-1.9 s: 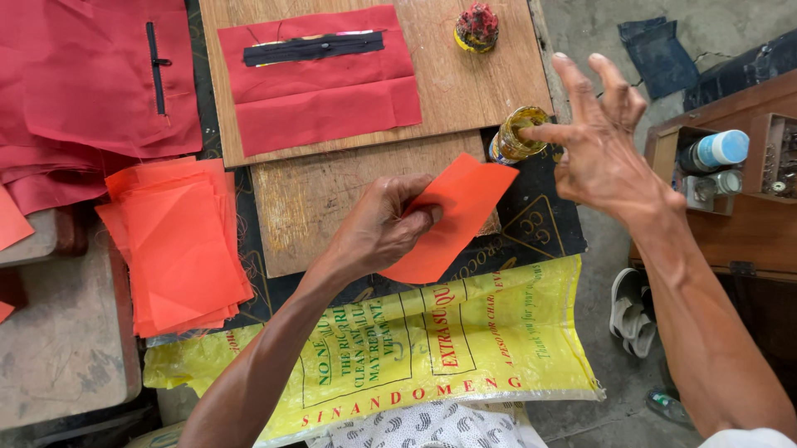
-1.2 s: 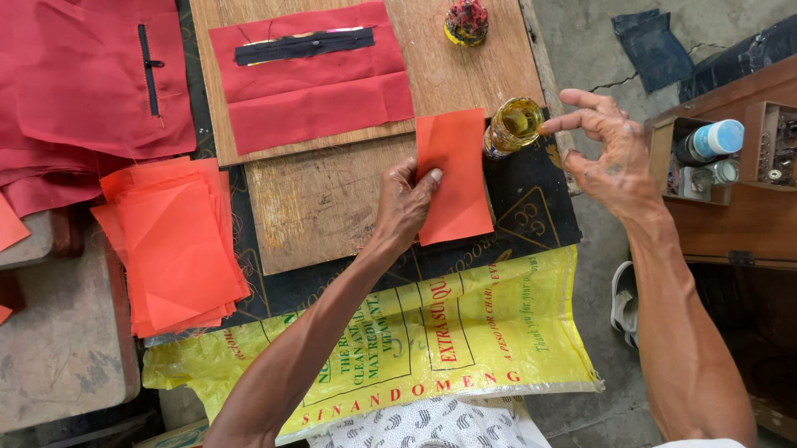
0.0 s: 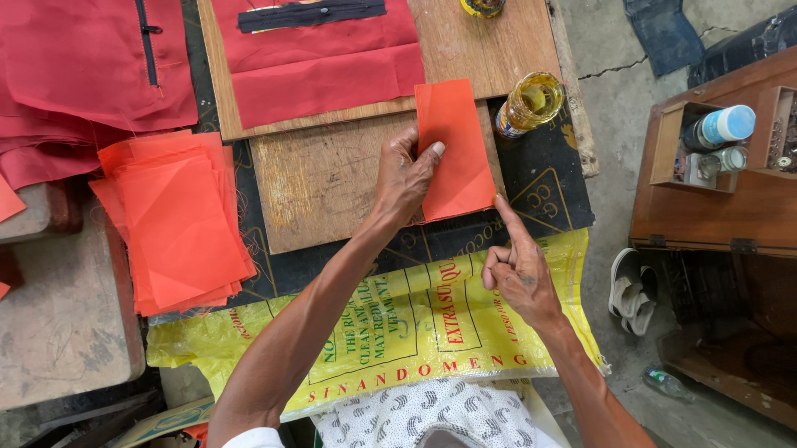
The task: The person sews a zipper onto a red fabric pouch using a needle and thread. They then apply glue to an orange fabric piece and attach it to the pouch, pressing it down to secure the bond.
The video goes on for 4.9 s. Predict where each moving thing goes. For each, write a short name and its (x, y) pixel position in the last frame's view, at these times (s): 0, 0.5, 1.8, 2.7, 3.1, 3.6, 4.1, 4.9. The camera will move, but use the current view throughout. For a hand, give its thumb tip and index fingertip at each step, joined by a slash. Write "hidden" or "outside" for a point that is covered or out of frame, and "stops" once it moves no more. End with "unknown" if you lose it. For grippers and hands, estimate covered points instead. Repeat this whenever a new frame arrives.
orange rectangular fabric piece: (455, 151) (456, 148) (451, 176) (456, 193) (519, 193) (433, 187) (428, 179) (429, 176)
left hand: (443, 144)/(449, 130) (440, 141)/(445, 127) (442, 142)/(437, 138) (428, 167)/(442, 158) (493, 191)/(501, 192) (398, 193)/(403, 182) (397, 188)/(397, 178) (429, 191)/(416, 188)
right hand: (502, 271)/(500, 199) (467, 284)/(445, 210) (574, 138)/(543, 140) (565, 138)/(524, 134) (589, 150)/(555, 129) (640, 137)/(609, 117) (500, 274)/(495, 205) (519, 266)/(531, 192)

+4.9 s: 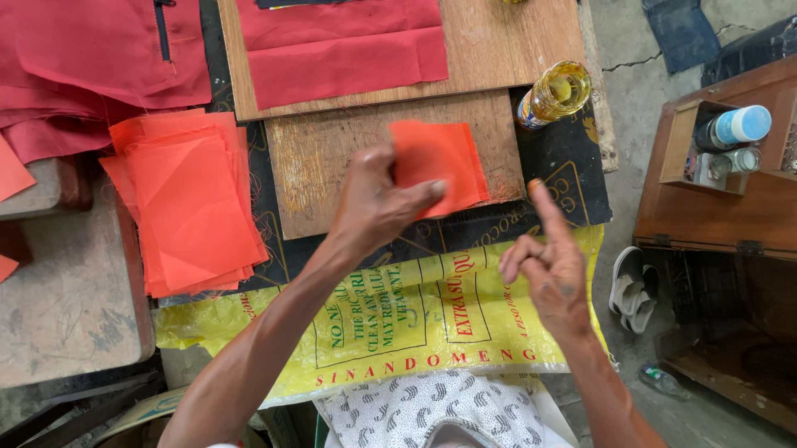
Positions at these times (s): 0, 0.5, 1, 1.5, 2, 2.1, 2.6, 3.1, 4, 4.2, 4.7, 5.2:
orange rectangular fabric piece: (438, 168) (460, 170) (454, 185) (451, 179) (445, 182) (445, 183) (448, 185) (447, 188) (446, 190) (446, 191) stops
left hand: (438, 184)/(424, 180) (436, 193)/(433, 175) (420, 207)/(414, 199) (417, 204)/(399, 200) (414, 207)/(412, 184) (415, 206)/(414, 178) (408, 206)/(406, 181) (400, 208)/(397, 179) (398, 199)/(395, 175) stops
right hand: (525, 263)/(540, 189) (594, 178)/(587, 114) (627, 185)/(594, 176) (512, 283)/(513, 207) (506, 285)/(506, 212) (505, 286)/(505, 211) (500, 291)/(499, 214) (473, 283)/(464, 221) (443, 304)/(410, 234) (443, 299)/(406, 235) (529, 280)/(509, 217) (613, 203)/(577, 192)

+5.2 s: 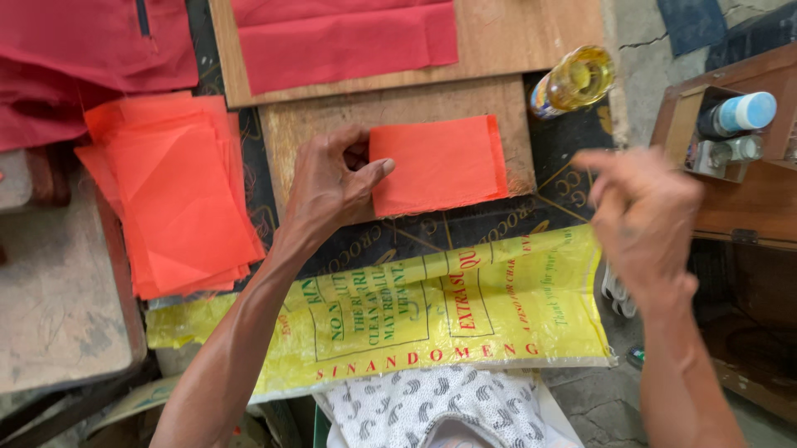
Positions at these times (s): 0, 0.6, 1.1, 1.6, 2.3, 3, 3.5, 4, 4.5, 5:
orange rectangular fabric piece: (437, 165) (439, 170) (447, 167) (441, 164) (440, 164) (440, 164) (440, 162) (438, 175) (441, 183) (457, 192)
left hand: (388, 164)/(382, 141) (388, 164)/(381, 146) (394, 161)/(391, 138) (391, 163)/(387, 138) (389, 160)/(387, 135) (388, 160)/(386, 137) (389, 158)/(385, 137) (417, 160)/(405, 119) (418, 160)/(455, 165) (429, 184)/(474, 175)
right hand: (618, 180)/(581, 167) (673, 95)/(631, 104) (462, 287)/(485, 205) (433, 284)/(429, 210) (432, 284)/(398, 212) (430, 281)/(395, 217) (433, 279)/(402, 209) (597, 211)/(566, 186) (610, 134)/(569, 109) (637, 134)/(608, 101)

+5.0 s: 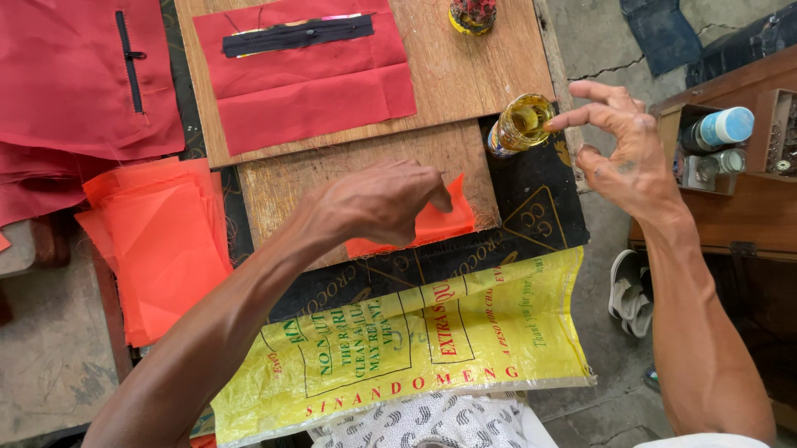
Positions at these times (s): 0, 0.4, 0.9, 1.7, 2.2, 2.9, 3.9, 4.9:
orange rectangular fabric piece: (423, 224) (524, 196) (431, 169) (429, 168) (431, 169) (425, 173) (417, 188) (478, 180)
left hand: (395, 220)/(439, 207) (474, 229)/(522, 170) (419, 196)/(405, 128) (411, 195)/(409, 129) (413, 193)/(411, 130) (413, 196)/(409, 134) (421, 154)/(427, 88) (451, 158)/(443, 94)
right hand: (587, 154)/(554, 127) (673, 148)/(634, 126) (525, 274)/(509, 225) (447, 302)/(417, 230) (453, 297)/(419, 234) (513, 271)/(480, 218) (581, 151)/(536, 125) (577, 149)/(543, 119)

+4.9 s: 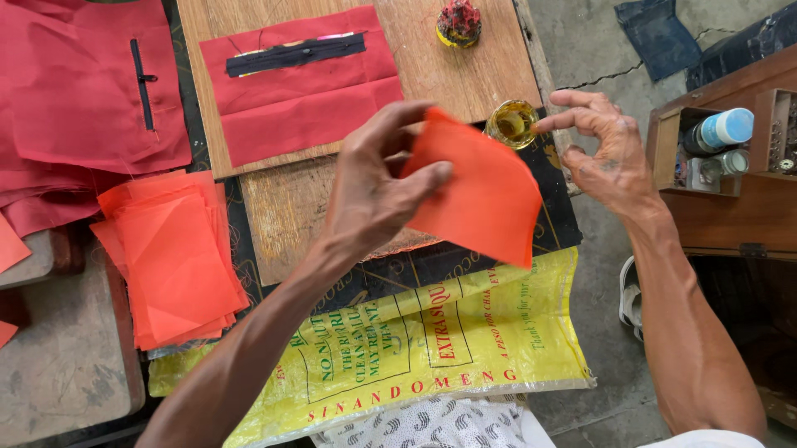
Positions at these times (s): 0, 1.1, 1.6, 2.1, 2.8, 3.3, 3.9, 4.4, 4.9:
orange rectangular fabric piece: (473, 189) (410, 214) (417, 215) (413, 216) (415, 215) (414, 216) (425, 213) (472, 233) (489, 230)
left hand: (446, 168)/(437, 105) (373, 215)/(350, 172) (368, 214)/(341, 169) (364, 214)/(340, 171) (368, 217)/(343, 173) (367, 221)/(341, 174) (396, 235)/(366, 166) (492, 322)/(447, 185) (477, 325)/(455, 196)
right hand: (576, 156)/(541, 127) (473, 309)/(473, 233) (434, 319)/(404, 249) (435, 318)/(389, 256) (465, 304)/(432, 245) (421, 324)/(381, 276) (440, 279)/(478, 192) (502, 263)/(560, 187) (530, 233)/(622, 151)

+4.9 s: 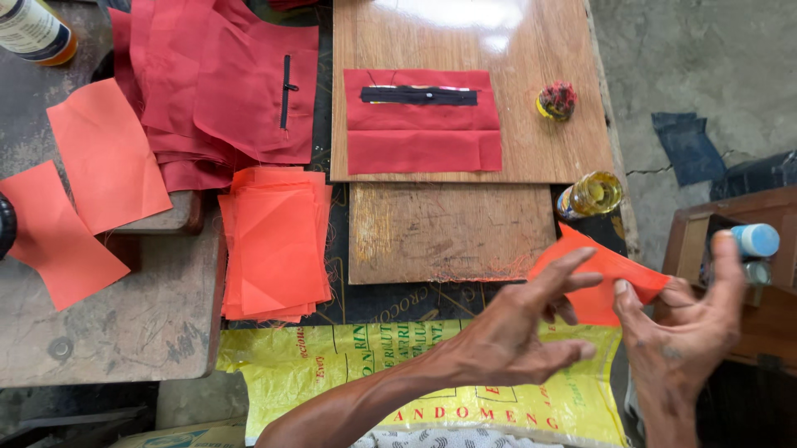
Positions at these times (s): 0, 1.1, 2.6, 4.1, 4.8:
orange rectangular fabric piece: (595, 276) (444, 103) (427, 93) (429, 95) (435, 103)
left hand: (584, 351)/(582, 241) (402, 100)/(382, 70) (392, 89)/(372, 62) (383, 95)/(383, 56) (397, 115)/(379, 72)
right hand: (622, 287)/(722, 239) (483, 89)/(513, 40) (470, 94)/(500, 37) (472, 103)/(500, 40) (471, 102)/(500, 47)

